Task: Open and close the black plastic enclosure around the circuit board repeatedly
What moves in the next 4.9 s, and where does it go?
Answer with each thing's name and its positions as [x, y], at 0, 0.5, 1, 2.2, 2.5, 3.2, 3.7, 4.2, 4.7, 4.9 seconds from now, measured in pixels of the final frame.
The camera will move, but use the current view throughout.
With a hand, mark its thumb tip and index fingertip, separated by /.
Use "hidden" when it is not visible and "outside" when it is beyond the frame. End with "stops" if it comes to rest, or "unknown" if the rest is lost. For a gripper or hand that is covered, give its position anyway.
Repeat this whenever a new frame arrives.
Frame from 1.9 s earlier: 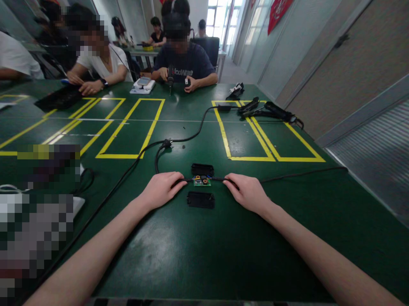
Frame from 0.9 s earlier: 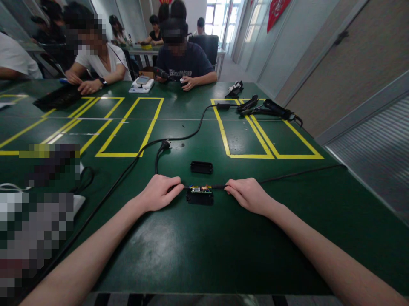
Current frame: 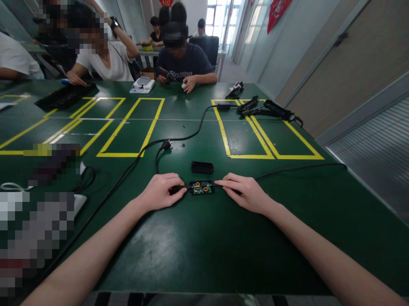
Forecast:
black plastic enclosure lid: [203, 167] [203, 167] [203, 167] [203, 174] [203, 174] [203, 175] [203, 178] [203, 187] stops
left hand: [185, 189]/[182, 191] [185, 187]/[187, 189] [186, 186]/[185, 191] [194, 194]/[197, 180] [194, 194]/[197, 178] [192, 194]/[198, 176] [193, 195]/[194, 179] [194, 193]/[199, 181] [199, 191]/[202, 180] [200, 193]/[200, 184]
right hand: [224, 187]/[213, 184] [225, 188]/[212, 187] [223, 188]/[212, 188] [218, 183]/[208, 178] [218, 184]/[208, 177] [216, 187]/[207, 177] [219, 189]/[213, 188] [219, 192]/[213, 187] [210, 191]/[204, 183] [209, 194]/[204, 186]

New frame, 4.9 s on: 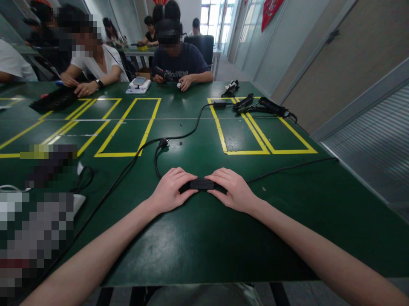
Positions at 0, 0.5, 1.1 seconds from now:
black plastic enclosure base: [202, 188] [209, 194] [205, 194]
black plastic enclosure lid: [202, 183] [209, 188] [205, 190]
left hand: [198, 190]/[198, 181] [202, 195]/[207, 189] [204, 197]/[197, 188]

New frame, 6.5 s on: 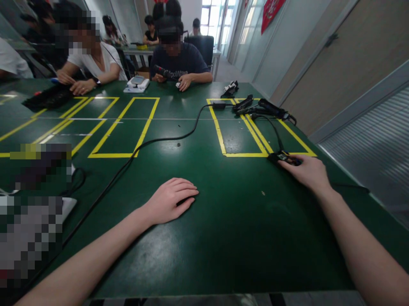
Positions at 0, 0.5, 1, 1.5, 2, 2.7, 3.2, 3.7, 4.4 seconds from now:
green circuit board with attached power cord: [289, 159] [199, 209] [205, 197] [201, 201] [201, 195] [201, 195] [201, 194] [202, 192] [201, 188]
black plastic enclosure base: [283, 162] [195, 219] [199, 215] [200, 219] [201, 218] [203, 213] stops
black plastic enclosure lid: [279, 156] [190, 201] [198, 186] [196, 180] [198, 179] [197, 175] stops
left hand: [194, 199]/[199, 196] [200, 215]/[201, 196] [200, 218]/[203, 186] [192, 198]/[196, 185] [190, 191]/[192, 186] [191, 194]/[193, 177] [193, 195]/[193, 176] [194, 194]/[195, 180] [198, 209]/[198, 181]
right hand: [280, 161]/[284, 158] [200, 213]/[195, 204] [202, 204]/[201, 193] [200, 207]/[194, 186] [205, 211]/[197, 184] [206, 205]/[200, 177] [209, 206]/[203, 178] [209, 199]/[202, 178] [215, 187]/[212, 189]

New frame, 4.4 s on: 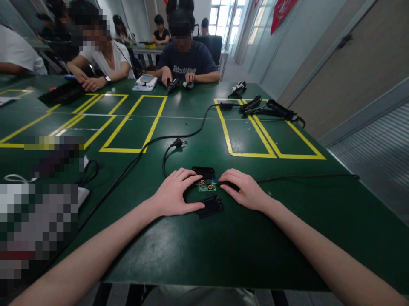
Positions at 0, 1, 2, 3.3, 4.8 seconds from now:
green circuit board with attached power cord: [206, 185] [206, 184] [207, 181] [204, 193] [206, 189]
black plastic enclosure base: [210, 207] [204, 198] [202, 197] [202, 197] [205, 192]
left hand: [204, 205]/[204, 178] [197, 189]/[203, 177] [189, 179]/[189, 181] [186, 190]/[184, 192] [191, 187]/[194, 190]
right hand: [221, 185]/[218, 186] [220, 183]/[217, 184] [220, 181]/[215, 179] [216, 194]/[212, 192] [218, 192]/[216, 195]

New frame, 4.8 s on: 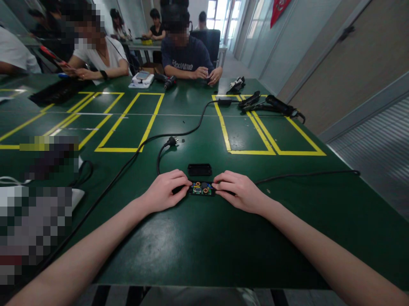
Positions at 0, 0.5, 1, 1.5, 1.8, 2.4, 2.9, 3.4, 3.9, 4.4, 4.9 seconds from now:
black plastic enclosure lid: [199, 169] [199, 169] [199, 170] [202, 170] [202, 170] [203, 170] [204, 177] [204, 178] [201, 180] [202, 182] [203, 185]
left hand: [188, 186]/[192, 189] [187, 182]/[191, 184] [195, 193]/[195, 171] [192, 192]/[195, 165] [191, 191]/[195, 163] [192, 191]/[196, 166] [192, 190]/[199, 170] [193, 192]/[199, 170] [193, 192]/[198, 174] [194, 192]/[199, 179] [194, 192]/[197, 184]
right hand: [216, 191]/[214, 193] [216, 183]/[211, 184] [214, 183]/[205, 171] [219, 180]/[207, 172] [218, 181]/[208, 173] [218, 181]/[209, 173] [222, 182]/[213, 171] [216, 187]/[209, 179] [214, 186]/[210, 183] [214, 191]/[207, 186] [213, 195]/[204, 185]

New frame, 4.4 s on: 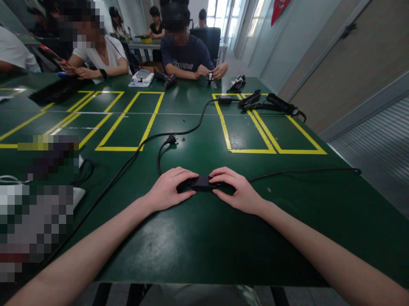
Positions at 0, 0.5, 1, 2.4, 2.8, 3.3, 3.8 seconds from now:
black plastic enclosure base: [203, 188] [203, 189] [205, 191] [202, 200] [201, 198] [202, 196] [251, 151]
black plastic enclosure lid: [203, 181] [203, 183] [205, 184] [202, 193] [201, 192] [203, 191] [253, 145]
left hand: [194, 191]/[199, 178] [195, 191]/[198, 183] [199, 192]/[198, 183] [209, 207]/[203, 188] [209, 201]/[198, 193] [208, 201]/[197, 193] [199, 197]/[209, 181]
right hand: [214, 189]/[208, 184] [213, 193]/[205, 184] [211, 192]/[205, 180] [212, 200]/[203, 191] [213, 200]/[204, 193] [209, 201]/[205, 189] [251, 147]/[248, 142]

